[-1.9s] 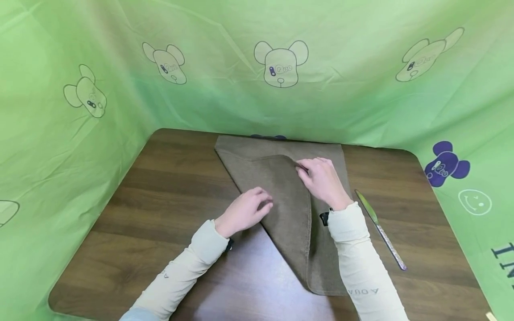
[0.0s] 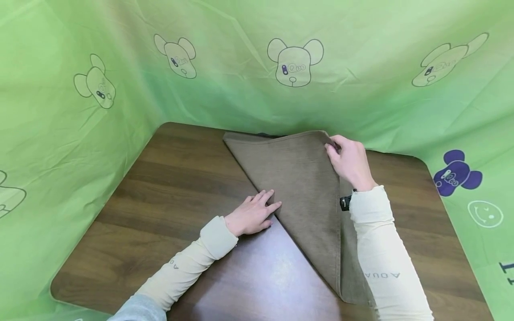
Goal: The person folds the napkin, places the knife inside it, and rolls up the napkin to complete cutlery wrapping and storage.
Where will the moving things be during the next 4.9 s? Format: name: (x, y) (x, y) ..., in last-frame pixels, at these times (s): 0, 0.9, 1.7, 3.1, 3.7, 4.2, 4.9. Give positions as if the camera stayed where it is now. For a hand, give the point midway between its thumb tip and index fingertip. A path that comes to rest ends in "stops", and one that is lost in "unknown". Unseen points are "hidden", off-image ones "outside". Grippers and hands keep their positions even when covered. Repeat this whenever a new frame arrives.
brown cloth napkin: (308, 189) (313, 182) stops
right hand: (334, 143) (345, 136) (352, 130) (354, 153) (351, 161) (354, 161) (348, 163)

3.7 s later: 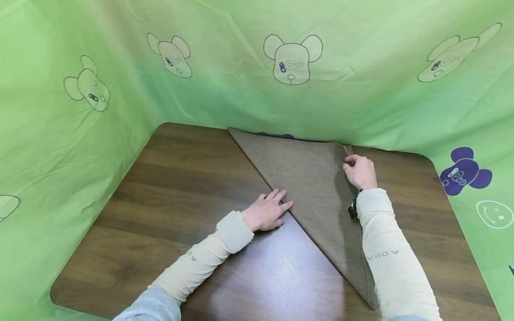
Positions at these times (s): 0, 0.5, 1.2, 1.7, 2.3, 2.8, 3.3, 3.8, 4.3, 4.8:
right hand: (353, 161) (356, 160) (350, 162) (346, 165) (342, 168) (342, 168) (339, 171) (331, 188) (325, 212) (322, 218)

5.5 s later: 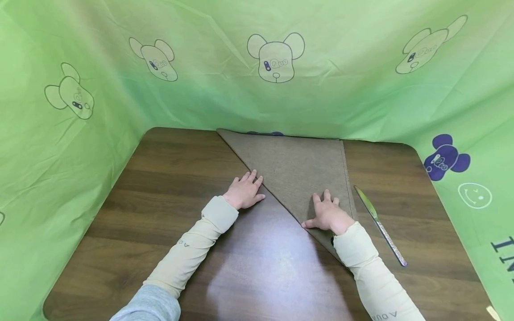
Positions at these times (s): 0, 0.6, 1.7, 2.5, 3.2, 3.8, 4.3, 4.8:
brown cloth napkin: (306, 181) (302, 183) (291, 191) (288, 192) (286, 193) (281, 195) (273, 200) (266, 202)
left hand: (268, 187) (265, 190) (246, 205) (227, 195) (220, 188) (211, 197) (201, 209) (191, 213)
right hand: (315, 212) (315, 214) (314, 231) (313, 230) (313, 227) (312, 228) (309, 228) (308, 230)

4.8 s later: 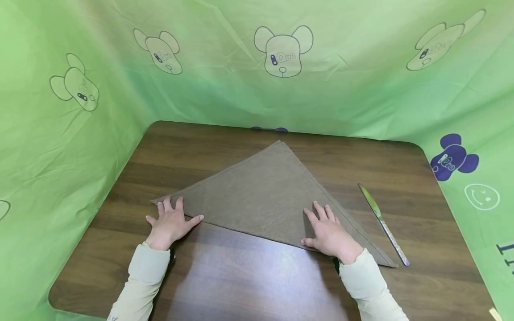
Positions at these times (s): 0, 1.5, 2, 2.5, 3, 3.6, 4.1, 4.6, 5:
right hand: (310, 227) (331, 230) (330, 230) (331, 229) (354, 222) (392, 225) (391, 227) (390, 231) (391, 232)

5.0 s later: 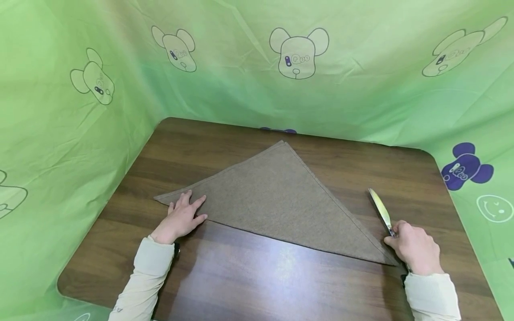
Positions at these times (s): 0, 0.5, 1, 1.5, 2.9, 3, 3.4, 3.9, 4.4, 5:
iridescent table knife: (391, 231) (392, 229) (392, 228) (389, 226) (368, 213) (365, 213) (357, 212) (346, 213) (337, 214) (315, 217)
right hand: (399, 239) (401, 238) (400, 235) (396, 233) (378, 225) (376, 224) (368, 222) (359, 221) (349, 220) (328, 222)

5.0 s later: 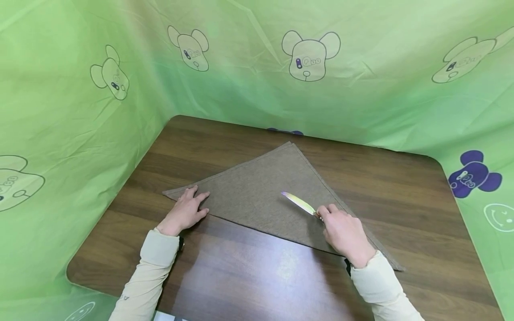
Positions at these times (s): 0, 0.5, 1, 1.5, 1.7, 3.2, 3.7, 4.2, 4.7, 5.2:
iridescent table knife: (320, 217) (309, 219) (297, 220) (287, 223) (285, 224) (277, 225) stops
right hand: (332, 223) (319, 223) (307, 224) (300, 228) (297, 229) (289, 228) (288, 227) (311, 223) (344, 229) (340, 233)

